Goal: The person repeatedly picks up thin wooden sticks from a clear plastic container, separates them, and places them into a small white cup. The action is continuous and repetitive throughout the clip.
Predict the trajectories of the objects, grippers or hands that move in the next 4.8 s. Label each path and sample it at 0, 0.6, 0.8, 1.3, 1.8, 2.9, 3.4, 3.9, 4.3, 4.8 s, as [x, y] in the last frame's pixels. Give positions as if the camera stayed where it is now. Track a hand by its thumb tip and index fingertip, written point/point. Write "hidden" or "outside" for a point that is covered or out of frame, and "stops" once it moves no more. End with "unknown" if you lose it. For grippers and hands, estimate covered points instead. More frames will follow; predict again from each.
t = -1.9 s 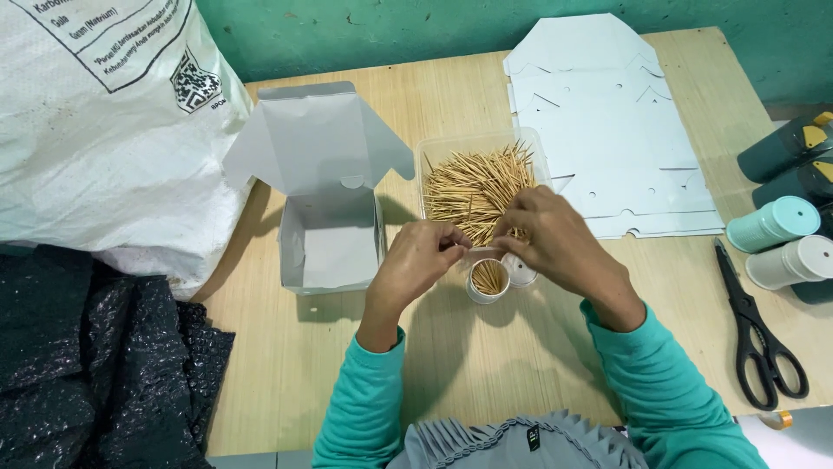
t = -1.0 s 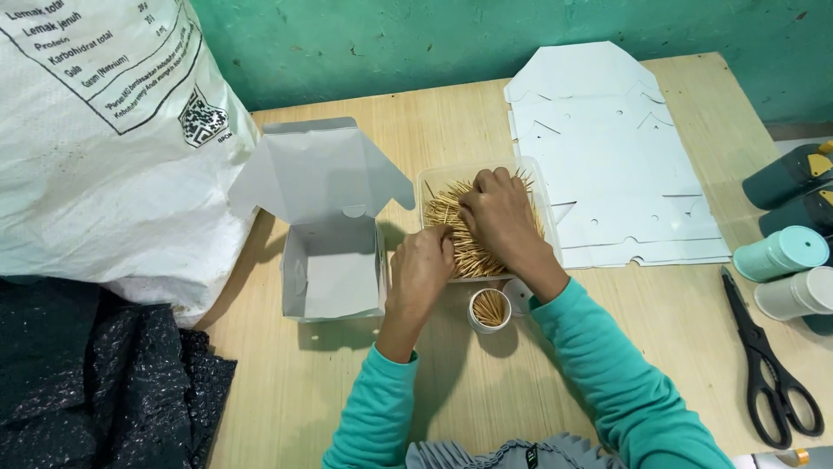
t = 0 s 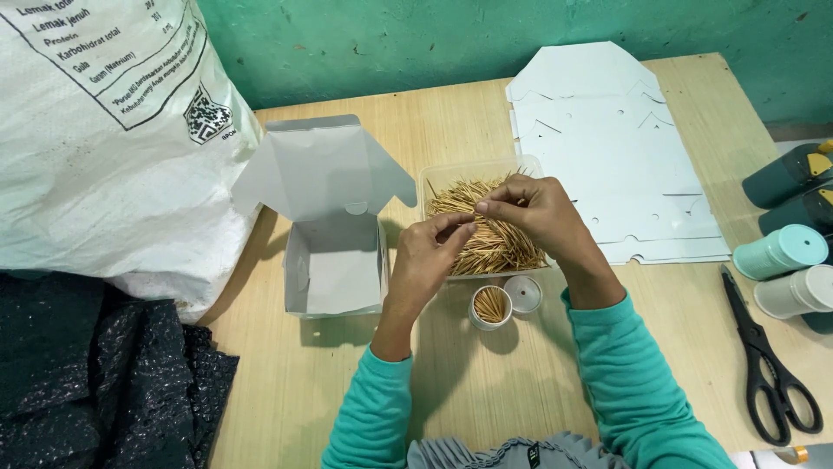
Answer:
small bunch of wooden toothpicks: [476, 218] [480, 221] [483, 222] [484, 232] [468, 221] [455, 214] stops
left hand: [471, 228]/[477, 217] [481, 229]/[483, 225] [485, 230]/[487, 225] [484, 230]/[487, 225] [469, 214]/[472, 212] [456, 208]/[455, 210] stops
right hand: [479, 208]/[476, 208] [476, 212]/[473, 210] [483, 208]/[480, 208] [522, 186]/[514, 187] [472, 226]/[468, 228] [469, 223]/[470, 226] [464, 224]/[468, 224] [464, 228]/[462, 223] [476, 203]/[470, 187] [469, 232]/[469, 228]

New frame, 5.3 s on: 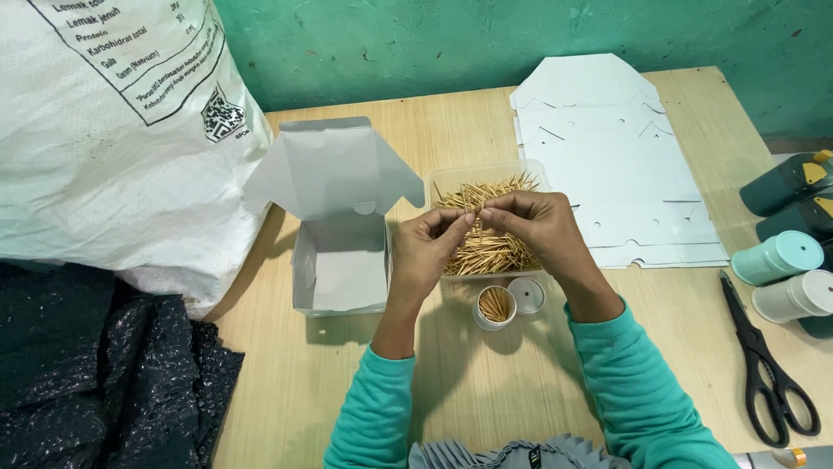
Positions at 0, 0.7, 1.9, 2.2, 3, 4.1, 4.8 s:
small bunch of wooden toothpicks: [476, 219] [483, 223] [492, 286] hidden hidden hidden hidden
left hand: [471, 218]/[470, 216] [485, 227]/[485, 226] [481, 276]/[482, 282] [468, 261]/[469, 267] [459, 251]/[461, 251] [498, 236]/[498, 236] [503, 245]/[499, 242]
right hand: [482, 215]/[476, 209] [481, 215]/[479, 212] [503, 296]/[505, 293] [505, 271]/[508, 270] [480, 230]/[487, 232] [498, 206]/[491, 204] [504, 220]/[502, 214]

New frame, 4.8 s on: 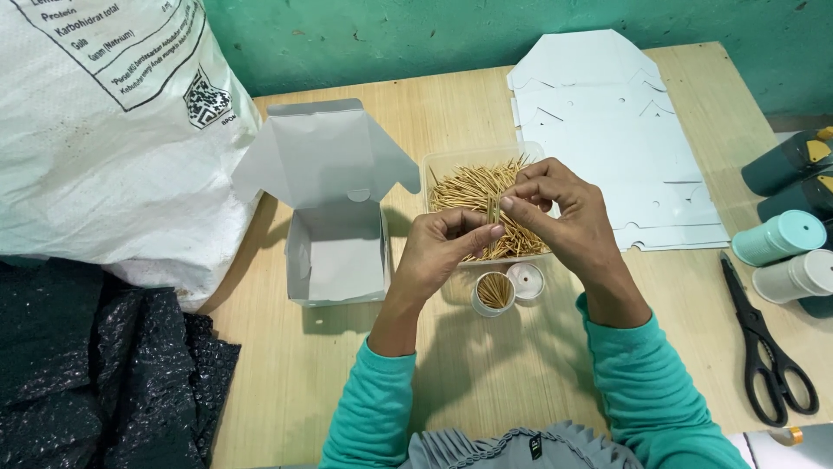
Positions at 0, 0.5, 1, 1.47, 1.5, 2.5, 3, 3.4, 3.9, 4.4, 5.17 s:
small bunch of wooden toothpicks: [495, 214] [498, 214] [496, 216] [497, 217] [497, 217] [505, 245] [499, 283] [492, 291] hidden hidden hidden
left hand: [501, 231]/[496, 228] [499, 229]/[498, 228] [493, 221]/[497, 215] [491, 220]/[500, 212] [490, 219]/[500, 211] [511, 252]/[517, 246] [497, 294]/[495, 294] [486, 297]/[488, 303] [467, 305]/[459, 305] [452, 308]/[446, 315] [492, 243]/[488, 233]
right hand: [501, 205]/[500, 199] [507, 200]/[505, 197] [502, 201]/[500, 197] [502, 201]/[500, 200] [502, 200]/[501, 199] [501, 230]/[498, 222] [500, 275]/[498, 269] [500, 287]/[500, 280] [484, 305]/[478, 304] [466, 301]/[465, 302] [496, 244]/[495, 241]

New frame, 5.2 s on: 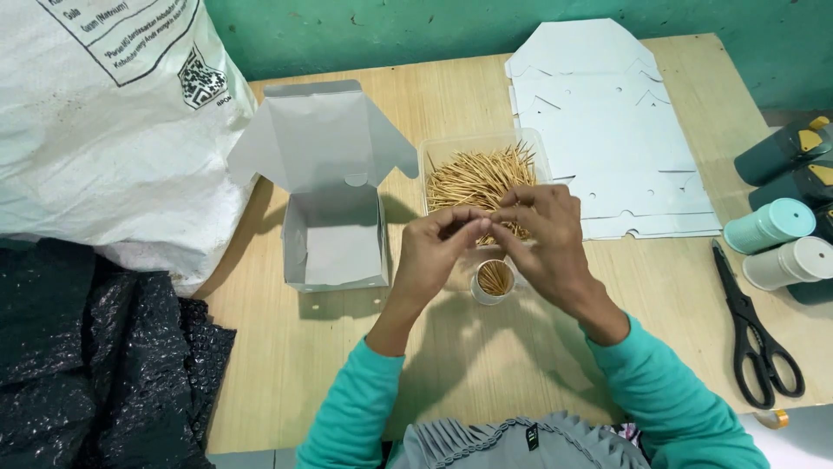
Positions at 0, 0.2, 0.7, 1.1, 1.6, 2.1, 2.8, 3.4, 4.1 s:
small bunch of wooden toothpicks: hidden hidden [463, 199] [456, 199] [445, 197] [457, 200] [453, 205] [467, 209] [493, 231]
left hand: [490, 224]/[486, 215] [444, 181]/[445, 180] [456, 204]/[459, 193] [455, 201]/[457, 196] [442, 195]/[448, 190] [454, 202]/[458, 195] [451, 203]/[452, 198] [468, 210]/[468, 204] [496, 243]/[494, 237]
right hand: [494, 227]/[492, 224] [482, 219]/[486, 217] [473, 196]/[475, 194] [470, 175]/[465, 175] [471, 194]/[472, 192] [459, 196]/[454, 188] [463, 199]/[470, 197] [471, 190]/[469, 188] [490, 216]/[486, 205]

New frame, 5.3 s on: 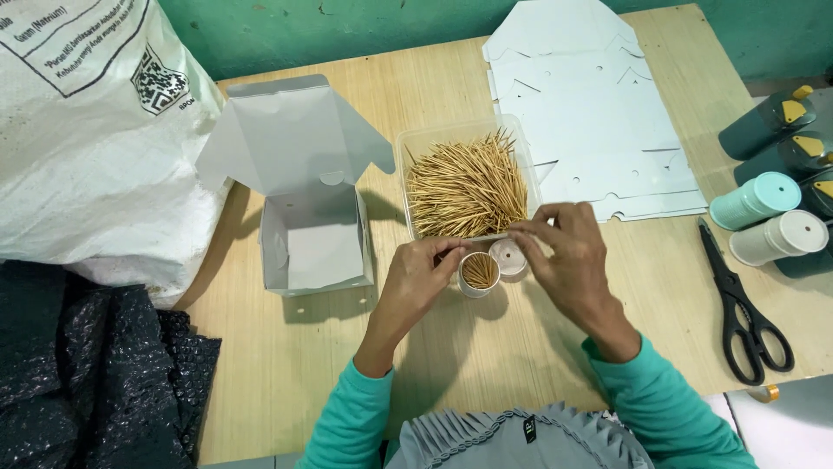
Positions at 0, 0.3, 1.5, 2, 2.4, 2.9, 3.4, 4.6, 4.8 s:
small bunch of wooden toothpicks: hidden hidden [479, 202] [485, 203] [485, 204] [488, 206] [493, 206] [492, 208] [500, 203]
left hand: [461, 251]/[471, 245] [481, 217]/[491, 210] [479, 203]/[483, 195] [489, 206]/[490, 194] [487, 205]/[487, 196] [489, 204]/[488, 197] [498, 212]/[498, 205] [494, 209]/[494, 202] [503, 214]/[500, 206]
right hand: [520, 230]/[520, 229] [497, 208]/[502, 206] [502, 183]/[506, 181] [497, 174]/[503, 176] [507, 166]/[511, 164] [505, 183]/[515, 184] [492, 178]/[499, 178] [507, 175]/[510, 179] [501, 179]/[505, 182]

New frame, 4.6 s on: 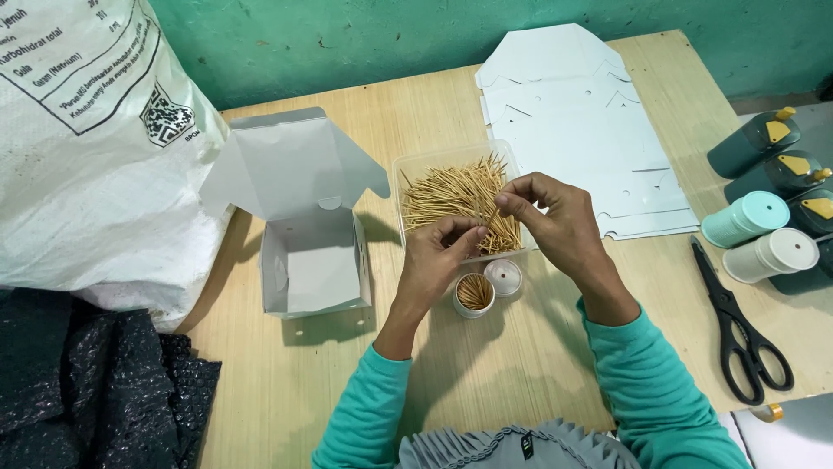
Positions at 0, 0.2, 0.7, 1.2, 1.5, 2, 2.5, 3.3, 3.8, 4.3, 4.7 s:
small bunch of wooden toothpicks: [484, 231] [491, 226] [490, 245] [483, 283] [473, 286] hidden hidden hidden hidden hidden hidden
left hand: [486, 232]/[486, 225] [494, 237]/[491, 229] [495, 260]/[494, 251] [486, 296]/[479, 294] [463, 285]/[468, 289] [483, 246]/[490, 240] [485, 243]/[489, 228] [480, 234]/[489, 217] [492, 242]/[498, 232] stops
right hand: [497, 198]/[501, 203] [491, 203]/[495, 205] [487, 226]/[485, 216] [482, 272]/[479, 265] [478, 287]/[478, 280] [533, 235]/[536, 233] [507, 214]/[510, 213] [511, 224]/[516, 224] [494, 196]/[495, 205] [502, 209]/[509, 209] [507, 200]/[509, 203]

